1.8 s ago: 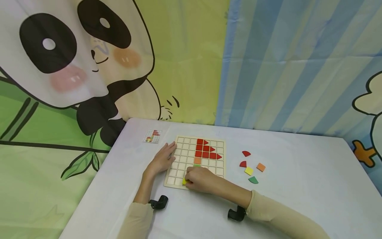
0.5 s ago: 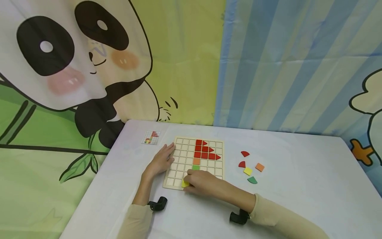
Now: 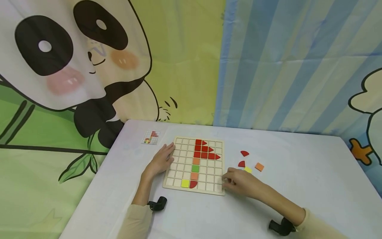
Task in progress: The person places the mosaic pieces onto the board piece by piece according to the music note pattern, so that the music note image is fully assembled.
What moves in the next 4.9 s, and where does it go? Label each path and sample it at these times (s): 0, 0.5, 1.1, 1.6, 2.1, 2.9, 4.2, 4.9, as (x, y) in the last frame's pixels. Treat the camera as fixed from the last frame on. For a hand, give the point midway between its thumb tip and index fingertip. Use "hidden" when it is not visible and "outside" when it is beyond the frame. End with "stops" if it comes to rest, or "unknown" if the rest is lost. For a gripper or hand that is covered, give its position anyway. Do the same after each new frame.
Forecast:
yellow square tile: (248, 170) (248, 170) (249, 169) (236, 165) (193, 172) (185, 174) stops
right hand: (222, 184) (247, 171) (246, 173) (234, 168) (191, 176) (184, 179) (195, 177) (246, 159)

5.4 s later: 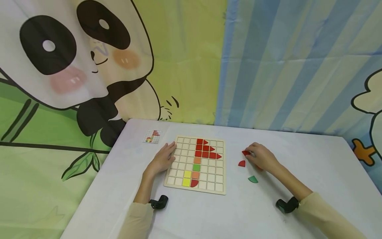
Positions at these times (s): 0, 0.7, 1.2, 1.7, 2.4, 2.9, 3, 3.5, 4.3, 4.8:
red quarter-circle tile: (246, 153) (219, 154) (189, 163) (189, 166) stops
right hand: (245, 156) (216, 156) (186, 165) (184, 168) (185, 168) (186, 168) (194, 165) (238, 158) (241, 165) (236, 164)

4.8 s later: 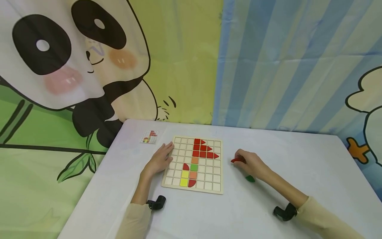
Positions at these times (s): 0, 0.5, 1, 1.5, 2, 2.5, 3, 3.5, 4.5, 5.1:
red quarter-circle tile: (236, 160) (200, 158) (179, 167) stops
orange square tile: (257, 165) (257, 165) (257, 165) (257, 165) (257, 165) (257, 165) (257, 165) (257, 165) (255, 163) (196, 170)
right hand: (233, 164) (198, 161) (177, 169) (177, 168) (175, 166) (179, 172) (219, 177) (251, 163) (252, 167) (193, 172)

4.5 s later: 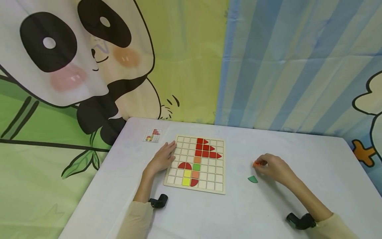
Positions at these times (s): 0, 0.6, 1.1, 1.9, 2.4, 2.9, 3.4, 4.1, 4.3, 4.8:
orange square tile: (258, 163) (199, 169) (178, 173) stops
green quarter-circle tile: (253, 179) (253, 179) (253, 179) (253, 179) (253, 179) (253, 179) (253, 179) (253, 178) (247, 174) (229, 174)
right hand: (255, 168) (196, 171) (179, 177) (178, 174) (181, 177) (222, 173) (251, 174) (250, 181) (245, 177) (226, 178)

